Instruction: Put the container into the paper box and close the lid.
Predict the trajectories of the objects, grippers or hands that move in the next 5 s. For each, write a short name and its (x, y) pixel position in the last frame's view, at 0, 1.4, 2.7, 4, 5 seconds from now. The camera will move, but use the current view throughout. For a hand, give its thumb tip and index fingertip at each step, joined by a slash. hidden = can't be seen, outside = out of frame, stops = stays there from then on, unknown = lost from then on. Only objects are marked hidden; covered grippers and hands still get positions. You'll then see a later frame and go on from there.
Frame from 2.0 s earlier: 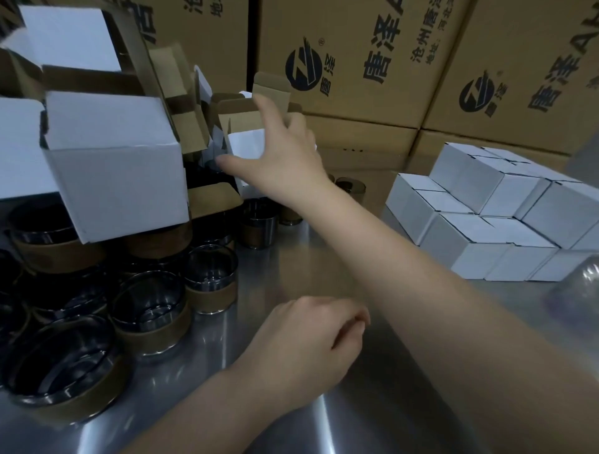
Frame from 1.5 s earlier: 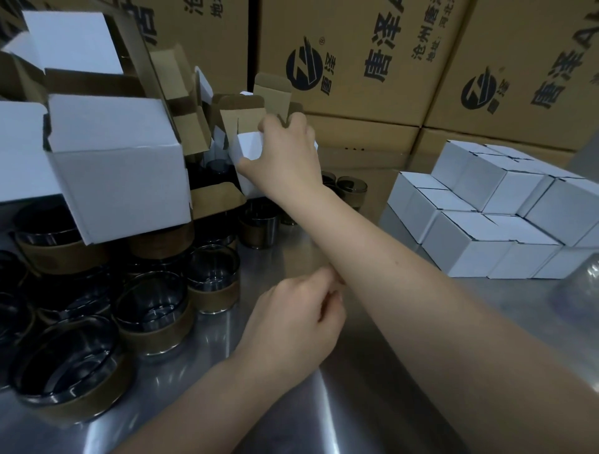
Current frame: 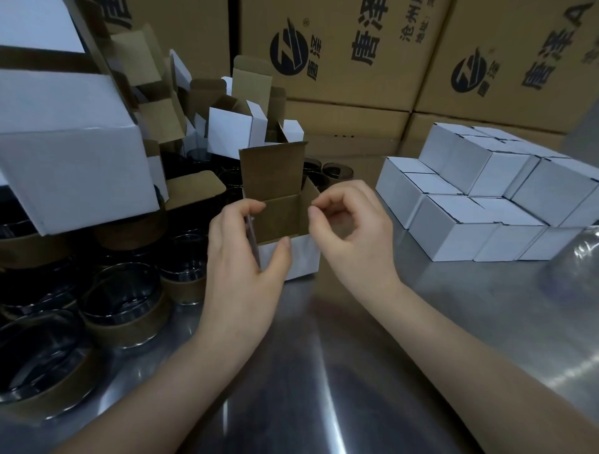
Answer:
small white paper box: (284, 239) (296, 242) (301, 246) (305, 251) (308, 251)
glass cup with brown sleeve: (316, 183) (316, 183) (331, 168) (302, 209) (290, 229)
left hand: (287, 238)/(267, 203) (299, 261)/(272, 220) (300, 263)/(287, 205) (302, 265)/(270, 197) (302, 265)/(275, 199)
right hand: (316, 209)/(317, 209) (337, 206)/(345, 216) (335, 157)/(346, 152) (313, 227)/(290, 176) (292, 243)/(272, 211)

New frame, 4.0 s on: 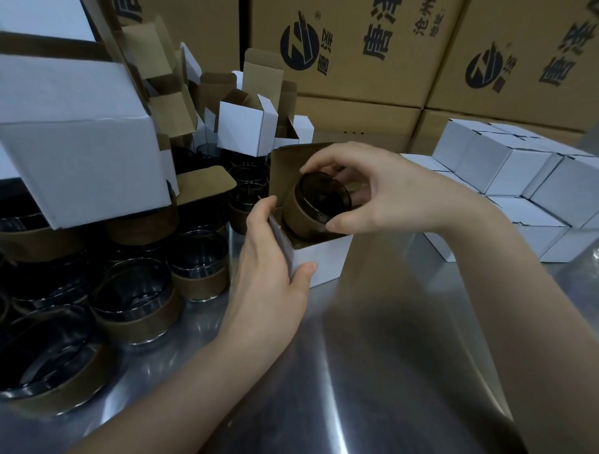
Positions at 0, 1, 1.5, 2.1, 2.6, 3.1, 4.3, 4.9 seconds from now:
glass cup with brown sleeve: (316, 206) (302, 226) (302, 227) (300, 229) (313, 232) (313, 232) hidden hidden
left hand: (314, 263)/(283, 192) (314, 263)/(288, 195) (313, 263)/(289, 192) (312, 262)/(287, 191) (313, 262)/(279, 182) (312, 259)/(300, 190) (289, 227)/(315, 219) (313, 232)/(314, 212)
right hand: (327, 225)/(304, 171) (304, 240)/(283, 207) (306, 236)/(291, 210) (308, 235)/(296, 216) (318, 181)/(300, 185) (336, 200)/(339, 173) (332, 219)/(313, 204) (330, 229)/(316, 201)

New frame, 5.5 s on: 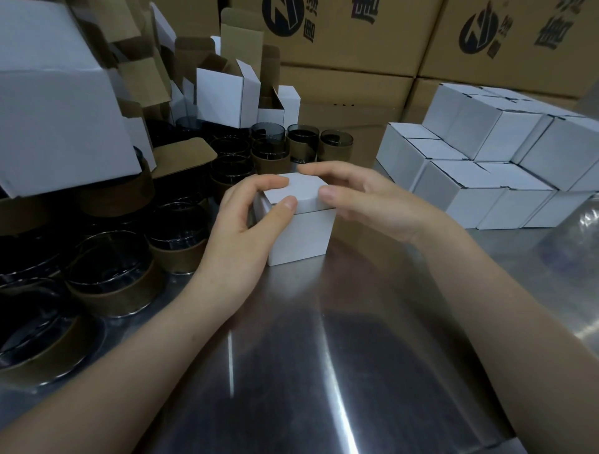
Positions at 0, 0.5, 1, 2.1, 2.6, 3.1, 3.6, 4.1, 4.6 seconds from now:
small white paper box: (298, 221) (296, 221) (296, 220) hidden (534, 148) (529, 144) stops
small white paper box: (229, 94) (229, 94) (229, 94) (229, 94) (229, 94) (229, 94) (222, 90) (229, 100) (272, 123)
left hand: (294, 200)/(296, 183) (292, 210)/(289, 177) (288, 207)/(278, 157) (377, 302)/(382, 308) (377, 310)/(381, 314) (368, 297)/(374, 303) (317, 246)/(328, 252) (302, 236)/(316, 236) (277, 215)/(261, 159)

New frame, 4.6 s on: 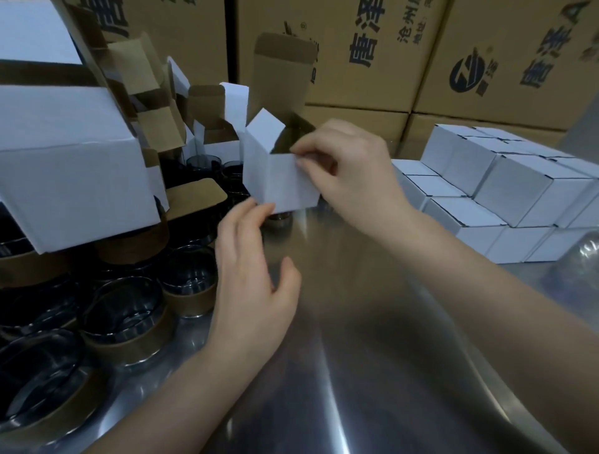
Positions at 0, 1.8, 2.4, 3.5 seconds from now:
small white paper box: (281, 168) (319, 266) (300, 256) (304, 264)
glass cup with brown sleeve: (275, 225) (256, 208) (338, 182) (293, 201)
left hand: (286, 259)/(272, 205) (335, 302)/(313, 225) (318, 284)/(280, 216) (321, 281)/(266, 209)
right hand: (309, 152)/(302, 151) (299, 195)/(297, 196) (359, 157)/(331, 162) (310, 217)/(294, 164)

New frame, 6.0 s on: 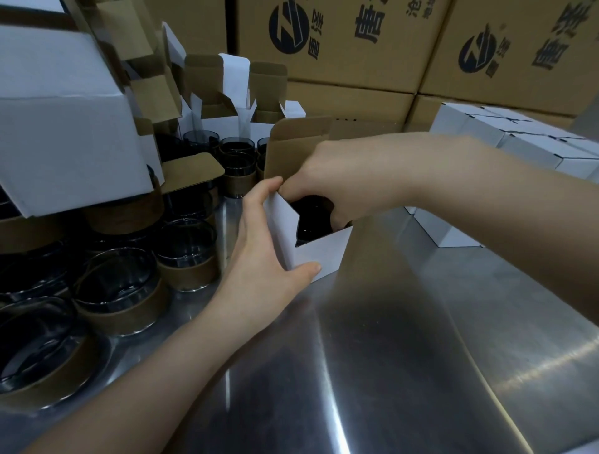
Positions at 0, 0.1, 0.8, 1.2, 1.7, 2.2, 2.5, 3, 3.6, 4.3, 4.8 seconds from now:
left hand: (318, 264)/(282, 175) (318, 264)/(282, 174) (309, 219)/(298, 179) (286, 211)/(300, 186) (287, 221)/(275, 162) (287, 217)/(290, 200) (275, 211)/(289, 212) (327, 250)/(288, 206) (322, 239)/(291, 209) (317, 221)/(286, 206) (318, 223)/(286, 205)

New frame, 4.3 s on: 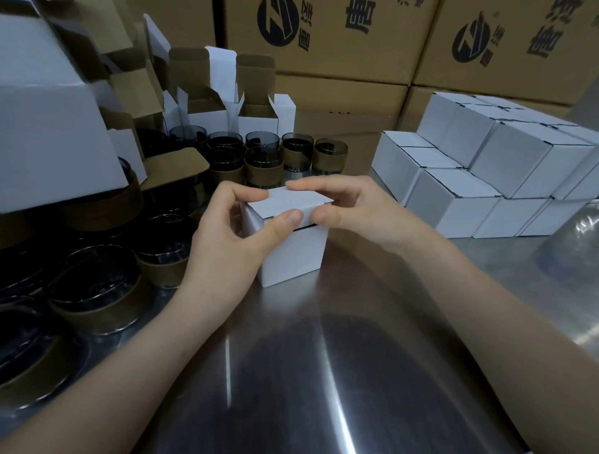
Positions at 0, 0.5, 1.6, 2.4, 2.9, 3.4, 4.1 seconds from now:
small white paper box: (288, 238) (288, 238) (288, 239) (288, 239) (287, 234) (395, 94) (410, 114)
left hand: (298, 214)/(269, 199) (300, 216)/(269, 199) (283, 216)/(268, 196) (288, 226)/(278, 194) (284, 221)/(262, 175) (311, 263)/(321, 268) (338, 291)/(346, 294)
right hand: (307, 210)/(291, 179) (310, 206)/(290, 187) (306, 207)/(288, 194) (303, 220)/(282, 195) (288, 246)/(269, 186) (390, 67)/(419, 59) (401, 98)/(436, 93)

